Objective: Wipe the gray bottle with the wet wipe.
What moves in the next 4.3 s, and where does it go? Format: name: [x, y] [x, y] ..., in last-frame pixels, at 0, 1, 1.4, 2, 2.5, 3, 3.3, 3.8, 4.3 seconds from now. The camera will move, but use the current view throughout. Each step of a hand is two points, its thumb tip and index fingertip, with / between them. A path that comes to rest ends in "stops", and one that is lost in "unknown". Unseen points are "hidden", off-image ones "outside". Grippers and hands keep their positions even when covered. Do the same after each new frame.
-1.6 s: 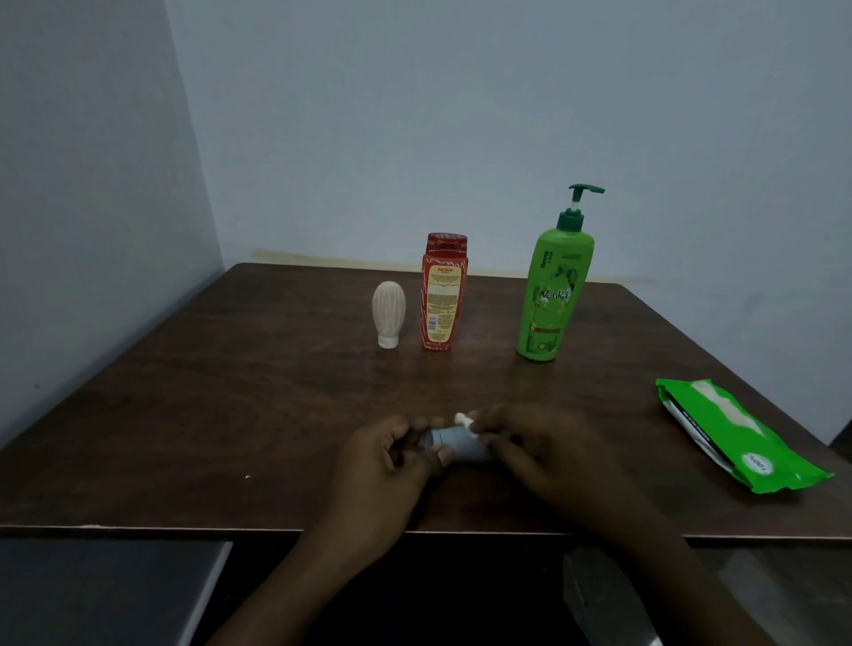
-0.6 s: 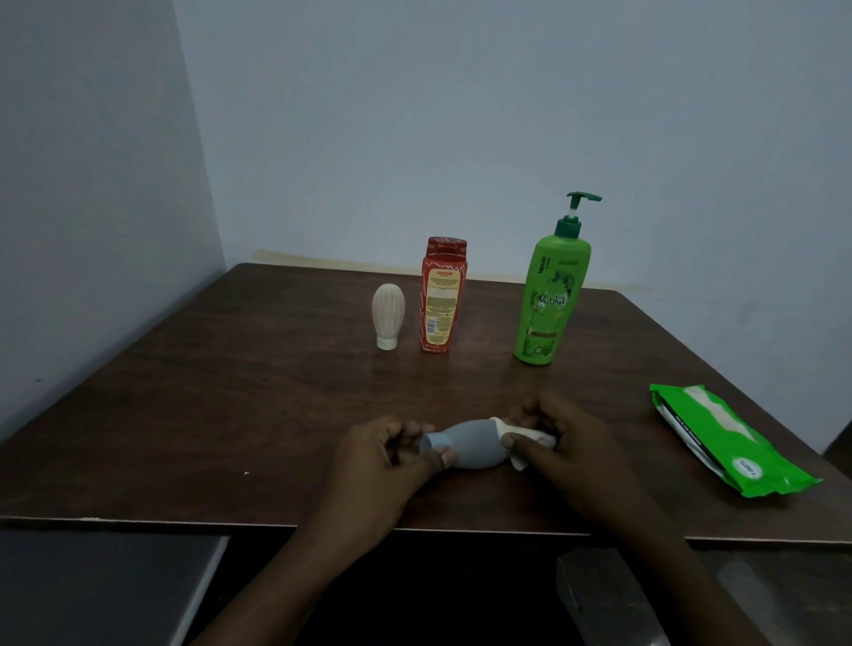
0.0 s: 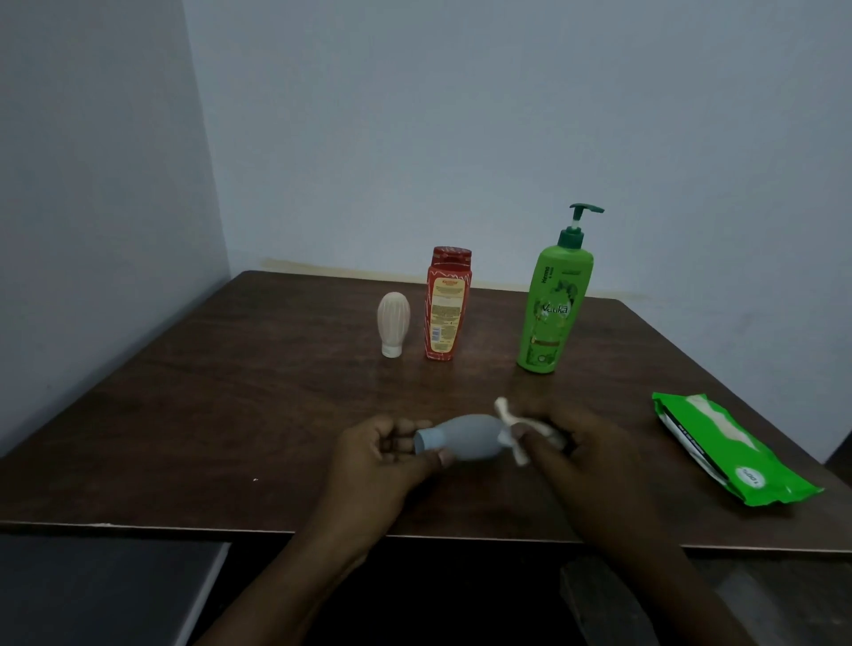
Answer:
gray squeeze bottle: [465, 437] [517, 370] [533, 392] [527, 380] [512, 383] [500, 360] [489, 371] [486, 360] [494, 336]
white wet wipe: [522, 429] [555, 376] [584, 345] [579, 344] [548, 343] [558, 352] [511, 361] [533, 343] [535, 404]
left hand: [447, 457]/[434, 430] [528, 442]/[509, 424] [512, 432]/[545, 423] [512, 395]/[548, 402] [505, 402]/[518, 383] [485, 380]/[500, 361] [497, 364]/[508, 347] [481, 347]/[483, 319] [497, 316]/[483, 309]
right hand: [524, 426]/[513, 405] [551, 401]/[554, 387] [586, 380]/[582, 360] [581, 377]/[571, 360] [555, 362]/[543, 343] [565, 369]/[552, 355] [535, 385]/[516, 368] [553, 374]/[538, 365] [518, 375]/[492, 386]

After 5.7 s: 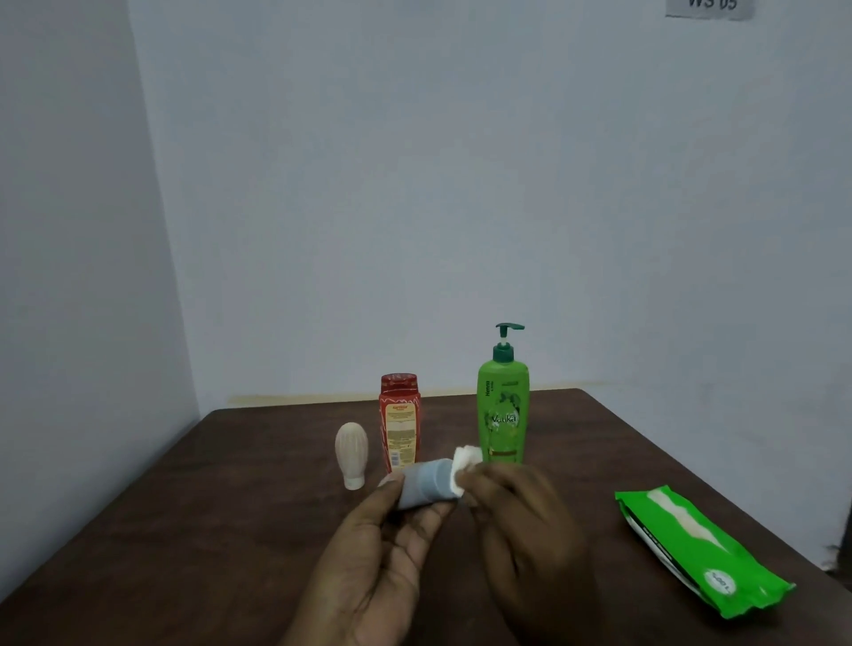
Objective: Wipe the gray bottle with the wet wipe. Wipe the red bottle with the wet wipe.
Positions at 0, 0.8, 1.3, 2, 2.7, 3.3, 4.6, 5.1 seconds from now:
gray squeeze bottle: [423, 484] [446, 478] [447, 456] [448, 449] stops
white wet wipe: [466, 466] [518, 563] [521, 577] [517, 576] [517, 578] [520, 579] [529, 552] [524, 531]
red bottle: [401, 426] [401, 426] [401, 426] [401, 426] [401, 426] [401, 426] [398, 430] [429, 559]
left hand: [411, 482]/[429, 473] [449, 483]/[440, 452] [446, 484]/[436, 458] [445, 475]/[438, 448] [444, 479]/[431, 426] [449, 484]/[431, 423] [405, 386]/[382, 318] [356, 570]/[297, 509]
right hand: [487, 490]/[465, 472] [521, 541]/[512, 541] [523, 551]/[514, 551] [521, 554]/[510, 548] [521, 556]/[512, 553] [522, 554]/[513, 558] [540, 536]/[532, 533] [529, 538]/[512, 514]

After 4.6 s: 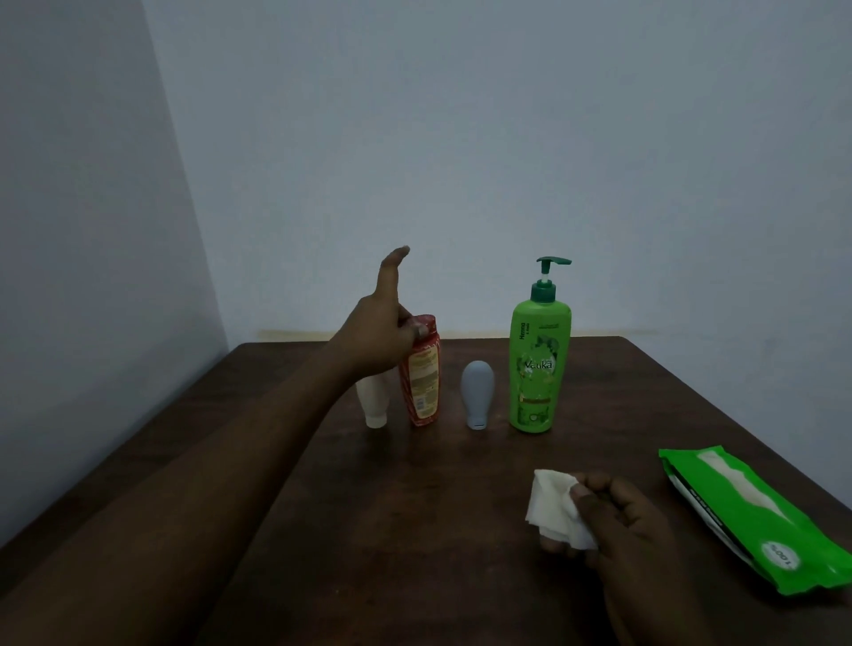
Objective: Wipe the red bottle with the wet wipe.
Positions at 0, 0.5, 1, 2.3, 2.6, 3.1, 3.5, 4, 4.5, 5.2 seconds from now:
white wet wipe: [558, 507] [555, 487] [385, 509] [384, 542] [367, 521] [369, 520] [504, 492] [476, 494] [386, 525] [511, 494]
red bottle: [421, 372] [447, 507] [458, 516] [441, 523] [453, 520] [456, 522] [436, 531] [437, 529] [452, 520] [442, 528]
left hand: [428, 325]/[404, 248] [370, 512]/[311, 447] [378, 572]/[324, 465] [373, 560]/[317, 455] [375, 565]/[321, 455] [375, 572]/[320, 456] [371, 570]/[322, 460] [374, 564]/[339, 470] [384, 588]/[353, 474] [395, 591]/[346, 458]
right hand: [572, 492]/[563, 488] [561, 495]/[543, 469] [420, 541]/[390, 489] [413, 607]/[387, 550] [381, 541]/[370, 492] [383, 555]/[370, 499] [497, 498]/[494, 487] [489, 509]/[475, 462] [419, 559]/[389, 495] [532, 501]/[502, 462]

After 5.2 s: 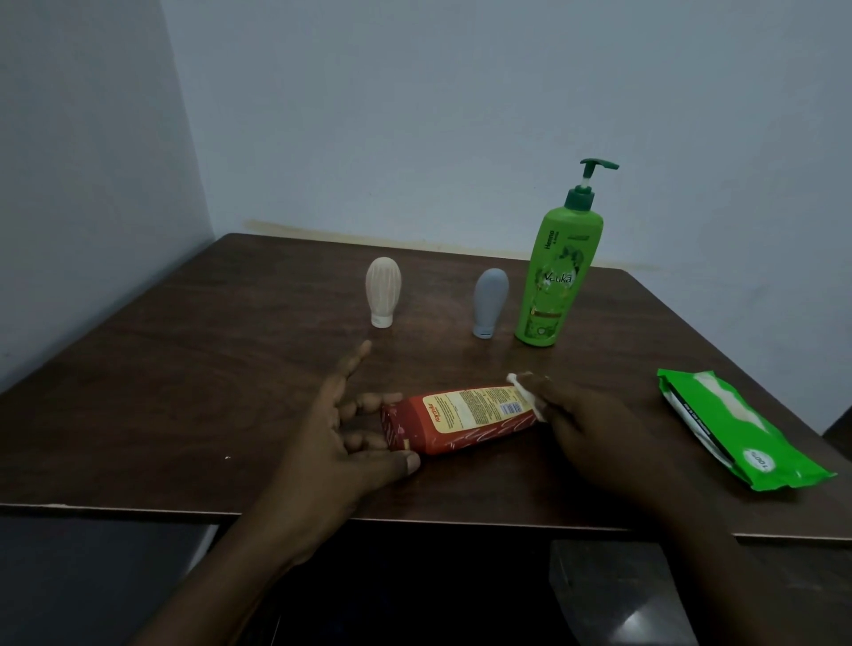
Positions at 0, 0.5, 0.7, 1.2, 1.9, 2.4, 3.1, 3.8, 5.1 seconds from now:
white wet wipe: [524, 394] [438, 415] [457, 411] [410, 417] [488, 393] [465, 394] [415, 433] [403, 419] [421, 435]
left hand: [416, 466]/[370, 342] [418, 458]/[354, 336] [418, 456]/[352, 337] [416, 460]/[351, 336] [414, 474]/[353, 340] [415, 484]/[364, 341] [416, 478]/[359, 336] [411, 470]/[344, 332] [414, 462]/[321, 328]
right hand: [545, 401]/[518, 364] [482, 457]/[440, 408] [513, 436]/[467, 389] [458, 442]/[408, 401] [519, 405]/[488, 369] [491, 414]/[462, 371] [434, 495]/[404, 440] [428, 471]/[399, 418] [455, 488]/[418, 436]

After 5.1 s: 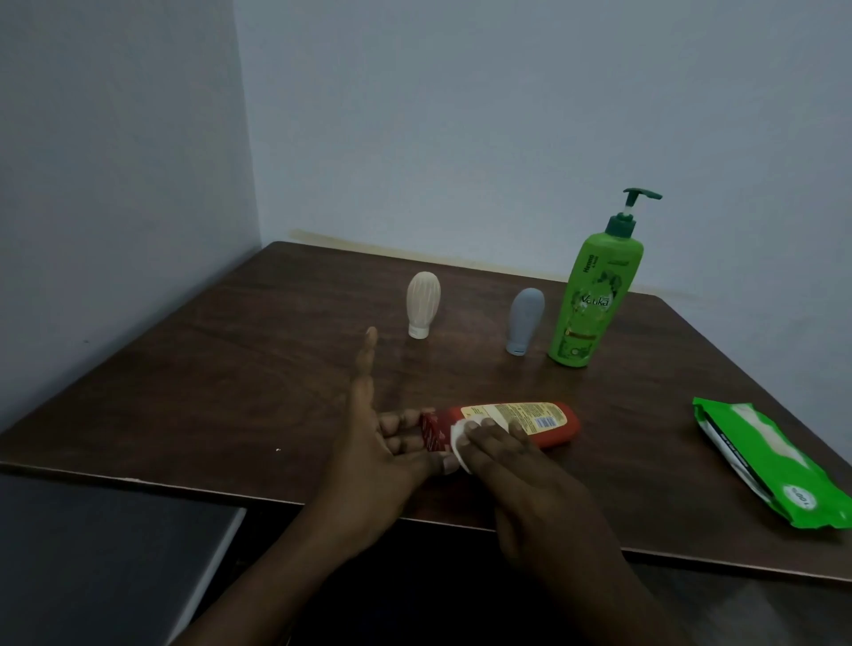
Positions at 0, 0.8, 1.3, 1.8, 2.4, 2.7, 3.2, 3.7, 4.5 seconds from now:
white wet wipe: [462, 440] [534, 399] [544, 401] [546, 382] [590, 359] [545, 330] [534, 398] [519, 401] [441, 403]
red bottle: [503, 425] [499, 427] [509, 428] [547, 387] [565, 372] [540, 370] [505, 425] [495, 431] [514, 421]
left hand: [455, 465]/[378, 332] [453, 470]/[390, 337] [457, 469]/[427, 354] [550, 389]/[520, 202] [574, 322]/[541, 170] [530, 330]/[492, 185] [463, 458]/[399, 337] [456, 463]/[403, 345] [454, 460]/[399, 342]
right hand: [493, 493]/[459, 440] [540, 406]/[517, 387] [558, 398]/[538, 386] [554, 371]/[529, 351] [591, 346]/[582, 321] [557, 342]/[544, 306] [546, 403]/[520, 372] [547, 423]/[512, 379] [470, 449]/[436, 402]

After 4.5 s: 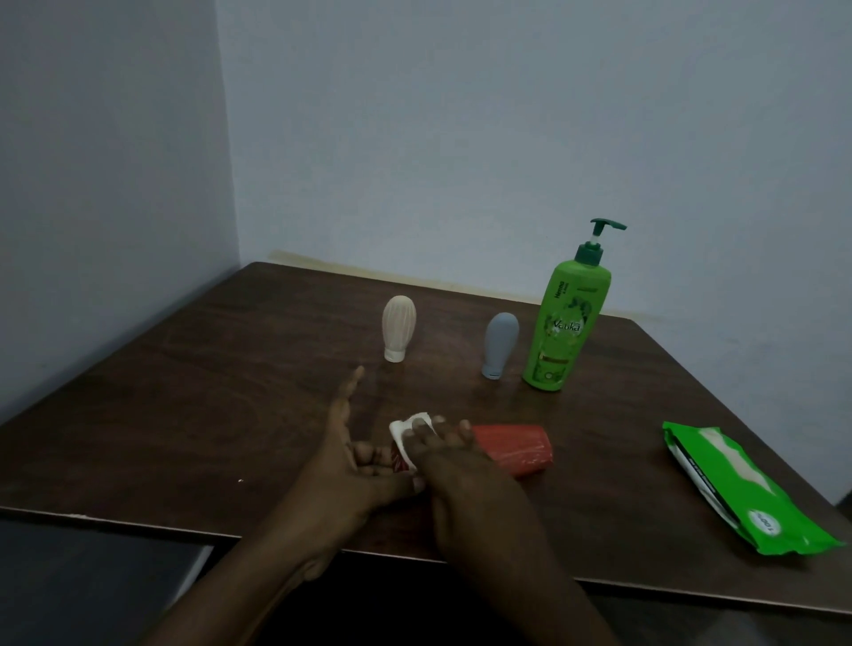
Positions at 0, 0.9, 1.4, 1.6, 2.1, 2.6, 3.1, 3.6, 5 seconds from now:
white wet wipe: [410, 432] [523, 425] [428, 427] [412, 432] [416, 444] [484, 435] [531, 438] [530, 434] [524, 446]
red bottle: [482, 450] [468, 456] [472, 449] [477, 449] [484, 446] [461, 456] stops
left hand: [422, 492]/[368, 369] [421, 486]/[360, 367] [407, 465]/[358, 367] [409, 463]/[358, 364] [413, 472]/[363, 364] [414, 471]/[355, 363] [414, 467]/[353, 363] [413, 467]/[354, 366] [411, 458]/[360, 367]
right hand: [438, 479]/[405, 431] [529, 459]/[508, 415] [454, 435]/[429, 402] [433, 497]/[411, 441] [439, 465]/[414, 437] [491, 433]/[483, 427] [537, 441]/[529, 431] [546, 439]/[535, 429] [546, 462]/[509, 420]

